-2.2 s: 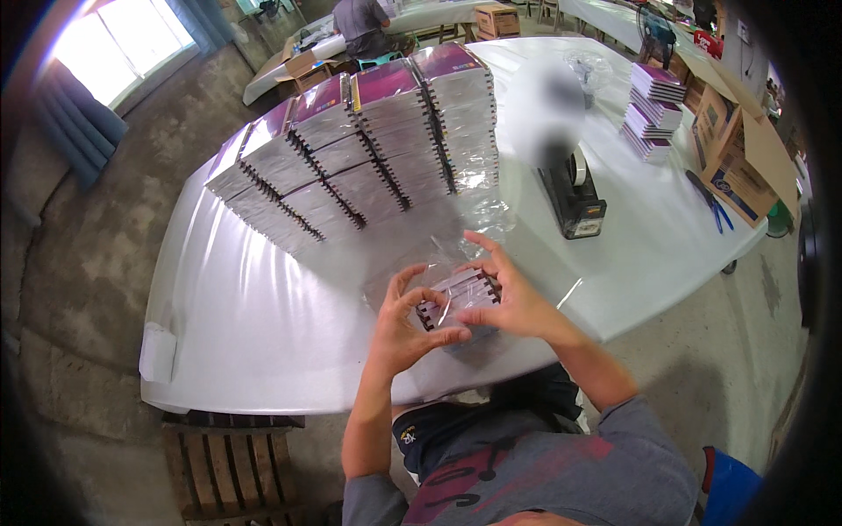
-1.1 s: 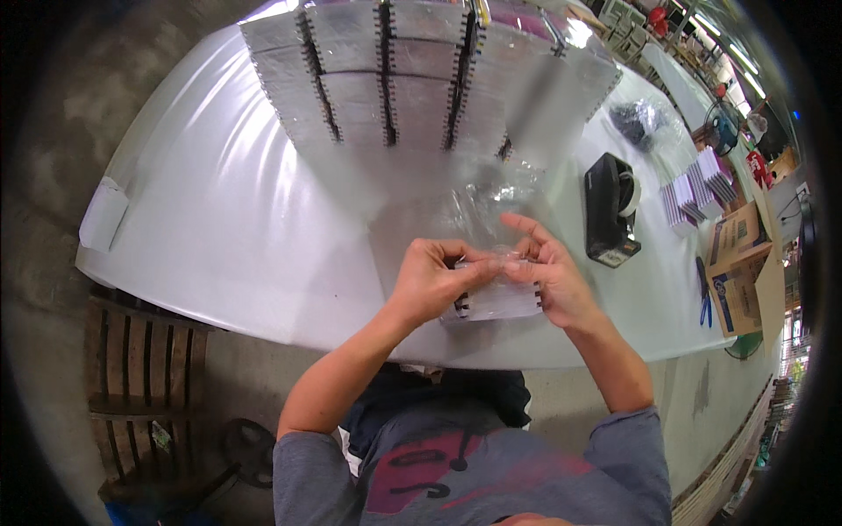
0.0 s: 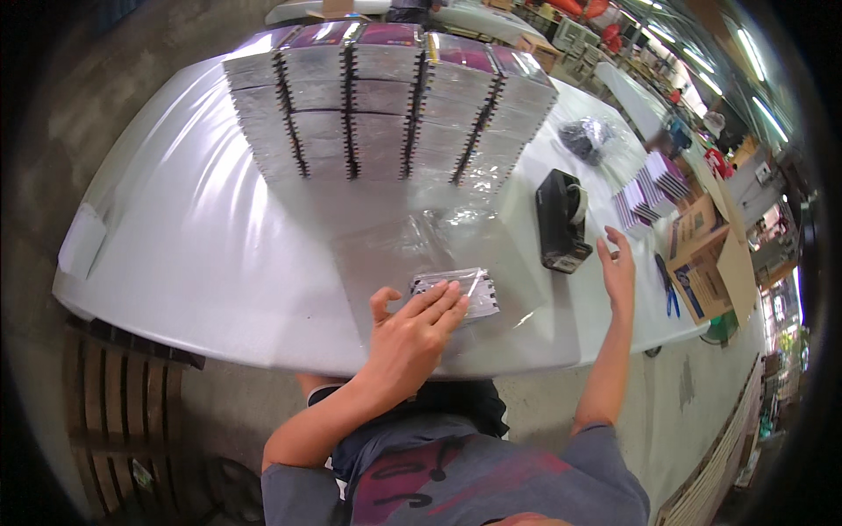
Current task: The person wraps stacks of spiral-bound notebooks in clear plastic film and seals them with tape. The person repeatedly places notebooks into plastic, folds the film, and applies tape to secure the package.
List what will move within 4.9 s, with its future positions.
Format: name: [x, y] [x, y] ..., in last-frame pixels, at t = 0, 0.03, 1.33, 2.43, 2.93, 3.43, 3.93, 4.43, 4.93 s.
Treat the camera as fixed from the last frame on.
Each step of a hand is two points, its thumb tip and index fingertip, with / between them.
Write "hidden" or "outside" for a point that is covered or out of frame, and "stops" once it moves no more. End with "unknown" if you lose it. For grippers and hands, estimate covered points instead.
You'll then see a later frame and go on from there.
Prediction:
plastic-wrapped stack of purple spiral notebooks: [455, 297] [455, 296] [455, 293] [457, 299] [455, 303] [473, 297] [501, 275] [530, 192] [547, 198]
piece of clear tape: hidden hidden [589, 285] [449, 313] hidden hidden hidden hidden hidden
left hand: [438, 321]/[460, 303] [438, 321]/[461, 303] [436, 323]/[462, 298] [428, 329]/[453, 289] [454, 330]/[478, 274] [478, 365]/[415, 249] [446, 298]/[412, 249] [431, 324]/[436, 261] [430, 334]/[442, 273]
right hand: [592, 243]/[597, 231] [595, 241]/[601, 233] [592, 277]/[595, 275] [458, 317]/[442, 333] [487, 319]/[479, 335] [475, 342]/[497, 261] [492, 308]/[529, 255] [547, 195]/[533, 187] [554, 192]/[548, 191]

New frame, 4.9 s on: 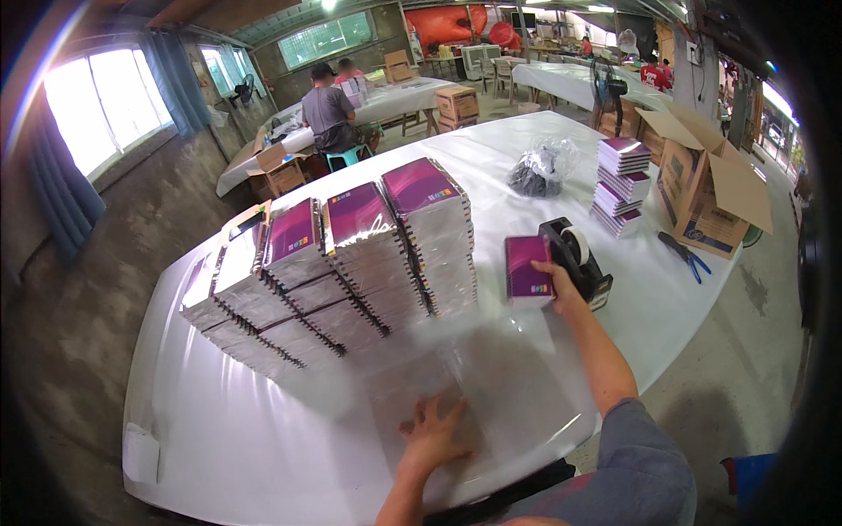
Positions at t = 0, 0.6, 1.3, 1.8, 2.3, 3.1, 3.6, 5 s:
plastic-wrapped stack of purple spiral notebooks: [529, 271] [491, 263] stops
stack of spiral notebooks with purple and blue covers: [624, 154] [624, 154] [624, 154] [624, 154] [617, 154] [475, 409] [481, 402] [464, 398]
black tape dispenser: [576, 262] [576, 262] [577, 285] [581, 295] stops
left hand: [472, 459]/[462, 401] [466, 463]/[456, 407] [464, 459]/[450, 402] [459, 464]/[445, 406] [462, 465]/[445, 405] [499, 442]/[436, 387] [504, 422]/[448, 390] [442, 442]/[406, 426]
right hand: [532, 263]/[527, 262] [504, 260]/[513, 223] [579, 329]/[615, 279] [619, 194]/[628, 150] [611, 173]/[614, 145] [507, 425]/[480, 373] [479, 432]/[486, 379] [458, 408]/[459, 391]

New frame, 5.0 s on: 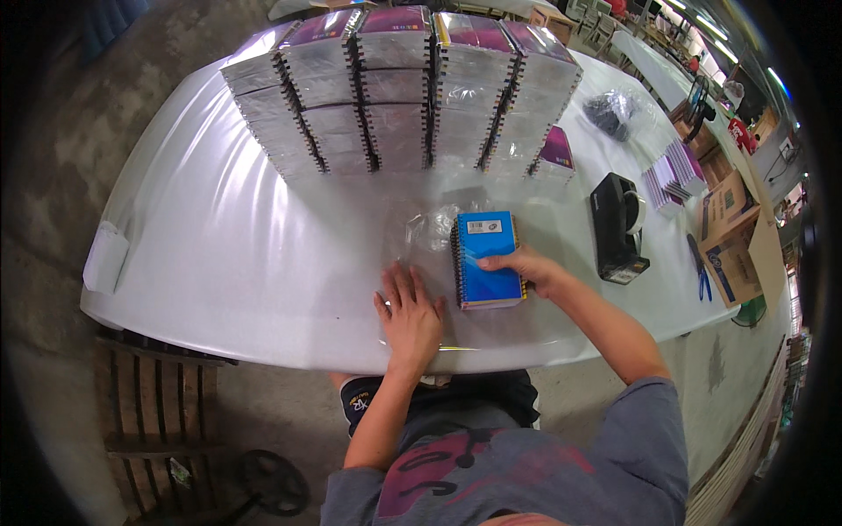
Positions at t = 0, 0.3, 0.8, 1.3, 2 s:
left hand: [439, 301]/[411, 269] [437, 291]/[424, 254] [433, 290]/[425, 244] [487, 289]/[462, 218] [471, 276]/[470, 225]
right hand: [480, 266]/[478, 254] [481, 265]/[478, 254] [477, 265]/[474, 255] [473, 269]/[478, 261] [478, 252]/[506, 228]

